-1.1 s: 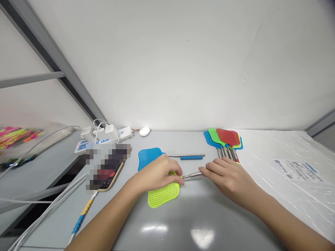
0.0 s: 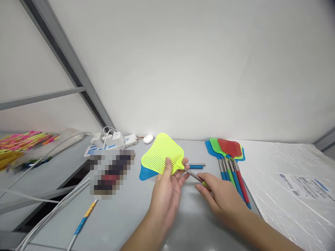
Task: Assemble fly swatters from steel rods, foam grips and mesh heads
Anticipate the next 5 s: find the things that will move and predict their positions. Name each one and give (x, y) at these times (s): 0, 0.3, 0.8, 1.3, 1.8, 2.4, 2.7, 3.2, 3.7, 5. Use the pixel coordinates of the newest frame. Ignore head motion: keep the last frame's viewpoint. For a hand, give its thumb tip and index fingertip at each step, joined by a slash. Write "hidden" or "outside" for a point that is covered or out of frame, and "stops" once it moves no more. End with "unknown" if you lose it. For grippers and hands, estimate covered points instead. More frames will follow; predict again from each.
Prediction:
neon yellow fly swatter: (169, 157) (151, 166) (140, 188) (158, 217) (159, 229) (125, 221) (100, 220) (62, 226) (52, 225) outside
left hand: (168, 159)/(177, 156) (155, 168)/(162, 162) (152, 190)/(159, 181) (171, 221)/(179, 208) (182, 248)/(194, 238) (148, 236)/(160, 227) (121, 231)/(133, 224) (147, 240)/(161, 237) (147, 231)/(159, 222) (173, 219)/(188, 218)
right hand: (199, 185)/(196, 182) (201, 190)/(203, 197) (198, 203)/(201, 220) (197, 234)/(198, 227) outside outside outside outside outside (239, 236)/(251, 240)

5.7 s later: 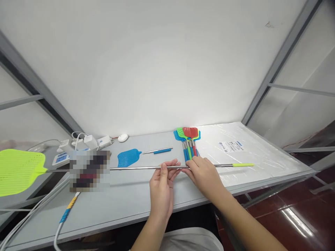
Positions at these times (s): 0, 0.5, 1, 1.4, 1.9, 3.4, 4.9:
neon yellow fly swatter: (25, 171) (38, 184) (82, 193) (93, 190) (112, 186) (117, 186) (154, 129)
left hand: (164, 164)/(171, 163) (144, 170)/(149, 169) (126, 182)/(133, 178) (83, 196)/(83, 188) (111, 191)/(112, 182) (110, 187)/(118, 180) (156, 132)/(160, 135)
right hand: (184, 169)/(189, 168) (197, 168)/(204, 168) (193, 171)/(199, 171) (198, 164)/(199, 161) (176, 176)/(180, 173) (176, 175)/(182, 176) (173, 151)/(172, 164)

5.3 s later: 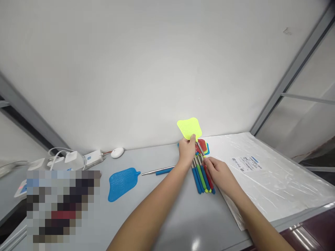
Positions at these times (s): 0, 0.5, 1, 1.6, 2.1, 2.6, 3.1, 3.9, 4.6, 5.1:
neon yellow fly swatter: (192, 130) (195, 139) (195, 144) (193, 146) stops
telescopic steel rod: (158, 170) (158, 170) (158, 170) (158, 170) (158, 170) (164, 177) (163, 177) (174, 169) (188, 165) (189, 158)
blue foam grip: (165, 171) (165, 171) (165, 171) (165, 171) (165, 171) (167, 179) (168, 184) (173, 183) (169, 187) (165, 179)
left hand: (196, 134)/(196, 142) (196, 141)/(197, 149) (194, 145)/(194, 150) (179, 155)/(177, 164) (159, 184)/(159, 180) (160, 187)/(158, 191) (160, 184)/(162, 189) (173, 203)/(171, 182) (165, 196)/(164, 197) (160, 183)/(161, 185)
right hand: (204, 159)/(204, 168) (205, 167)/(204, 161) (202, 168)/(201, 164) (200, 168)/(199, 167) (171, 166)/(171, 164) (164, 181)/(169, 179) (163, 186)/(167, 187) (164, 183)/(175, 179) (190, 156)/(186, 169) (192, 152)/(186, 159)

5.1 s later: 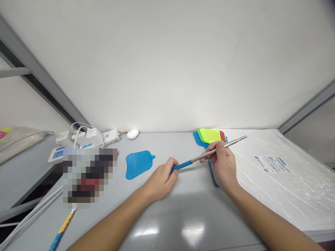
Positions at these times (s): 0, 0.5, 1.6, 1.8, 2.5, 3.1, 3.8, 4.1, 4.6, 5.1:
blue mesh swatter head: (139, 164) (139, 164) (139, 164) (139, 164) (139, 164) (139, 164) (139, 164) (139, 164) (139, 164) (146, 164)
telescopic steel rod: (216, 150) (214, 156) (190, 171) (186, 178) (181, 171) (213, 159) (211, 160) (210, 164) (182, 161) (171, 161)
blue foam grip: (182, 166) (177, 166) (167, 175) (165, 179) (172, 178) hidden hidden hidden (188, 173) (186, 170)
left hand: (176, 170)/(177, 172) (177, 170)/(172, 174) (148, 145)/(168, 150) (147, 147)/(169, 153) (165, 155)/(180, 164) (205, 161)/(213, 156) (210, 163)/(214, 170) (211, 167)/(214, 177) (178, 150)/(184, 154) (147, 147)/(151, 146)
right hand: (219, 143)/(208, 150) (209, 147)/(202, 155) (195, 162)/(189, 176) (187, 171)/(179, 184) (186, 162)/(178, 172) (194, 160)/(196, 170) (195, 166)/(188, 169) (195, 170)/(192, 175) (183, 173)/(179, 167) (182, 171)/(180, 168)

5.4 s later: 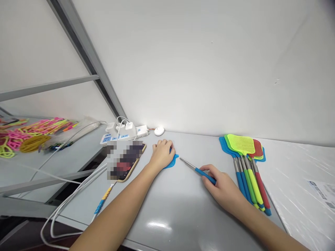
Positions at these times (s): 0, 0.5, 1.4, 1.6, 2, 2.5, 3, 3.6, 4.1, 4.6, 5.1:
blue mesh swatter head: (169, 160) (164, 168) (165, 173) (166, 171) (169, 154) (174, 157) (175, 157) (186, 155) (191, 145) (197, 137) (199, 132)
telescopic steel rod: (193, 167) (191, 171) (191, 176) (192, 177) (195, 168) (204, 170) (206, 169) (208, 170) (206, 167) (209, 171) (210, 164)
blue foam grip: (206, 176) (207, 178) (207, 182) (207, 182) (210, 175) (213, 173) (223, 176) (227, 190) (231, 205) (220, 197) (223, 198)
left hand: (173, 148)/(173, 149) (176, 147)/(173, 155) (183, 150)/(176, 161) (185, 150)/(177, 161) (169, 135)/(168, 140) (179, 153)/(181, 153) (180, 152)/(182, 152) (182, 142)/(184, 140) (199, 167)/(197, 174) (207, 157)/(206, 168) (209, 153)/(213, 157)
right hand: (205, 177)/(201, 172) (205, 181)/(199, 176) (202, 184)/(197, 181) (200, 180)/(200, 185) (203, 173)/(203, 176) (214, 177)/(211, 173) (215, 175)/(213, 177) (212, 175)/(208, 176) (207, 167)/(203, 175) (211, 163)/(208, 173) (210, 162)/(206, 170)

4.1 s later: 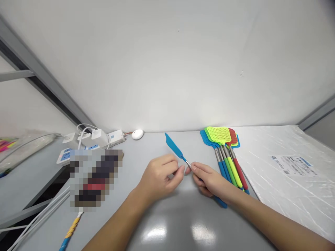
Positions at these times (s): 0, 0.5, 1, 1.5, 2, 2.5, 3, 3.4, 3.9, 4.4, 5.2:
blue mesh swatter head: (174, 146) (178, 136) (180, 131) (166, 138) (151, 130) (154, 122) (130, 118) (109, 116) (97, 100) (13, 94) (4, 115)
telescopic steel rod: (191, 167) (194, 170) (194, 163) (190, 171) (185, 167) (189, 161) (179, 166) (175, 169) (168, 161) (164, 166) (170, 161)
blue foam grip: (217, 199) (207, 195) (209, 195) (226, 220) (225, 213) (232, 211) (225, 218) (233, 221) (229, 223) hidden hidden
left hand: (183, 169)/(182, 176) (190, 156)/(191, 167) (191, 151)/(196, 154) (181, 156)/(185, 161) (172, 148)/(178, 154) (188, 158)/(197, 164) (165, 146)/(169, 152) (152, 144)/(160, 149) (171, 158)/(183, 172) (136, 147)/(151, 158) (117, 140)/(133, 150)
right hand: (192, 166)/(189, 175) (195, 161)/(193, 172) (194, 161)/(191, 169) (189, 175)/(189, 188) (188, 171)/(196, 188) (192, 167)/(203, 184) (185, 174)/(198, 190) (186, 181)/(200, 197) (185, 180)/(199, 198) (188, 184)/(204, 194) (231, 184)/(244, 190)

